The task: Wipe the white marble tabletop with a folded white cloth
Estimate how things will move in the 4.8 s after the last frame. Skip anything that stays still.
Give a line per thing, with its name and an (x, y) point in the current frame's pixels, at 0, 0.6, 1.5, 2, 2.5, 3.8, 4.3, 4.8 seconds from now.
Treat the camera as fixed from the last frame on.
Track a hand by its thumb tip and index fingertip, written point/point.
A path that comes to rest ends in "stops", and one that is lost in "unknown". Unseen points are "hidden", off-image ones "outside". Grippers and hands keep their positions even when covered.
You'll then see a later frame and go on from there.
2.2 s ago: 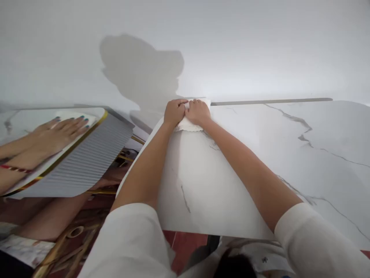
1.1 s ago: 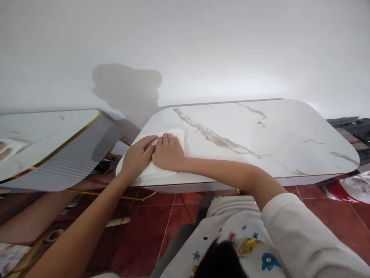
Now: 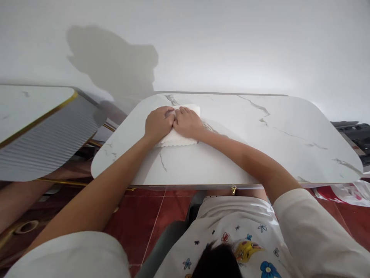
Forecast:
folded white cloth: (178, 127) (182, 105) (181, 117) (165, 147) (181, 159) (203, 102) (202, 105) (200, 126)
left hand: (172, 116)/(176, 111) (176, 94)/(176, 92) (174, 106)/(179, 102) (157, 134)/(163, 126) (173, 146)/(177, 137) (196, 90)/(201, 91) (197, 93)/(202, 93) (193, 114)/(198, 111)
right hand: (175, 118)/(177, 115) (177, 96)/(178, 93) (177, 109)/(179, 104) (159, 139)/(165, 127) (176, 152)/(178, 137) (201, 92)/(203, 93) (201, 95)/(202, 94) (197, 117)/(199, 111)

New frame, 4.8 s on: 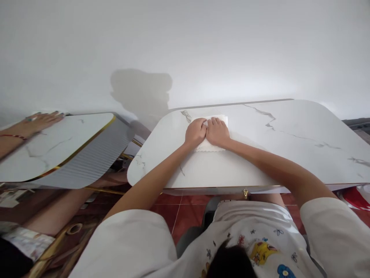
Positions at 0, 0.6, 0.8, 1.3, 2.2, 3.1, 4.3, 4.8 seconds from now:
folded white cloth: (210, 134) (205, 164) (215, 165) (223, 145) (221, 113) (222, 131) (238, 144) (234, 118)
left hand: (204, 124)/(209, 121) (196, 154)/(201, 146) (207, 155)/(212, 149) (217, 134)/(221, 132) (216, 104)/(219, 104) (214, 122)/(220, 121) (232, 133)/(235, 132) (229, 109)/(232, 109)
right hand: (207, 126)/(209, 121) (201, 157)/(201, 145) (212, 157)/(210, 147) (222, 137)/(219, 131) (219, 105)/(218, 106) (219, 124)/(218, 120) (237, 135)/(232, 131) (232, 112)/(229, 110)

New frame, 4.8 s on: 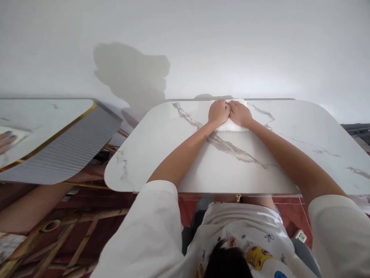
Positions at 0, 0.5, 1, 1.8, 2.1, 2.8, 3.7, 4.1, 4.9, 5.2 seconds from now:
folded white cloth: (231, 116) (228, 109) (228, 114) (226, 156) (237, 166) (247, 126) (241, 108) (241, 114) (243, 155) (259, 161)
left hand: (226, 106)/(229, 106) (224, 99)/(227, 99) (224, 105)/(226, 104) (220, 143)/(225, 143) (231, 154)/(237, 152) (244, 115)/(247, 116) (239, 99)/(241, 100) (240, 105)/(241, 105) (239, 144)/(241, 142) (256, 149)/(257, 147)
right hand: (230, 109)/(226, 106) (227, 101)/(225, 100) (227, 107)/(226, 102) (225, 147)/(223, 135) (236, 157)/(232, 144) (247, 118)/(241, 115) (242, 100)/(238, 100) (243, 107)/(238, 106) (244, 148)/(238, 136) (259, 154)/(254, 141)

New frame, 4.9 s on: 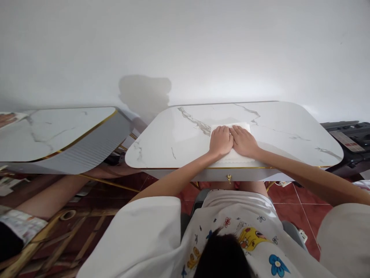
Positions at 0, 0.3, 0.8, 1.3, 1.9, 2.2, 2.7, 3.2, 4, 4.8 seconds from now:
folded white cloth: (232, 144) (245, 148) (248, 131) (241, 112) (240, 110) (242, 118) (240, 133) (243, 147) (257, 129) (251, 109)
left hand: (228, 134)/(231, 134) (241, 137)/(243, 136) (243, 121)/(245, 122) (239, 104)/(240, 105) (239, 102)/(239, 104) (238, 109)/(240, 110) (236, 124)/(239, 125) (241, 136)/(242, 136) (255, 118)/(255, 119) (248, 101)/(249, 102)
right hand: (232, 137)/(228, 129) (244, 141)/(241, 132) (246, 124)/(241, 119) (241, 107)/(237, 104) (240, 104)/(237, 102) (241, 111)/(237, 108) (239, 126)/(236, 120) (244, 140)/(240, 130) (256, 122)/(251, 116) (249, 103)/(247, 101)

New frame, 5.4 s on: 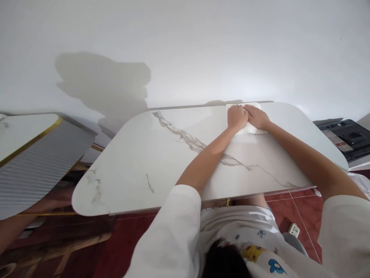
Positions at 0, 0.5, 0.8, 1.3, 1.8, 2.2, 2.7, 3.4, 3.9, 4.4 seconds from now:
folded white cloth: (246, 120) (252, 137) (256, 150) (272, 160) (265, 137) (259, 121) (249, 112) (252, 128) (260, 150) (287, 166)
left hand: (243, 110)/(244, 112) (250, 128)/(250, 127) (254, 139)/(254, 138) (271, 149)/(267, 146) (263, 125)/(262, 125) (256, 111)/(257, 111) (247, 103)/(248, 103) (249, 118)/(250, 118) (260, 139)/(259, 138) (283, 153)/(279, 145)
right hand: (244, 114)/(240, 108) (252, 131)/(246, 122) (256, 143)/(249, 132) (271, 154)/(261, 141) (264, 130)/(258, 121) (258, 115)/(253, 109) (249, 105)/(246, 102) (252, 121)/(248, 114) (261, 143)/(253, 132) (283, 157)/(274, 142)

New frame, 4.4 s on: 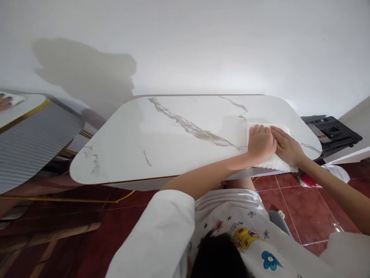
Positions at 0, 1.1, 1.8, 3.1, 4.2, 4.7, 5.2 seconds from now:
folded white cloth: (272, 148) (258, 109) (259, 110) (283, 143) (259, 105) (269, 108) (276, 123)
left hand: (268, 136)/(266, 131) (258, 99)/(258, 100) (260, 100)/(258, 102) (287, 132)/(281, 128) (258, 97)/(259, 96) (269, 99)/(268, 98) (278, 115)/(276, 111)
right hand: (269, 141)/(261, 128) (258, 102)/(255, 97) (260, 103)/(256, 99) (285, 137)/(278, 125) (259, 99)/(254, 94) (269, 101)/(266, 97) (278, 117)/(273, 110)

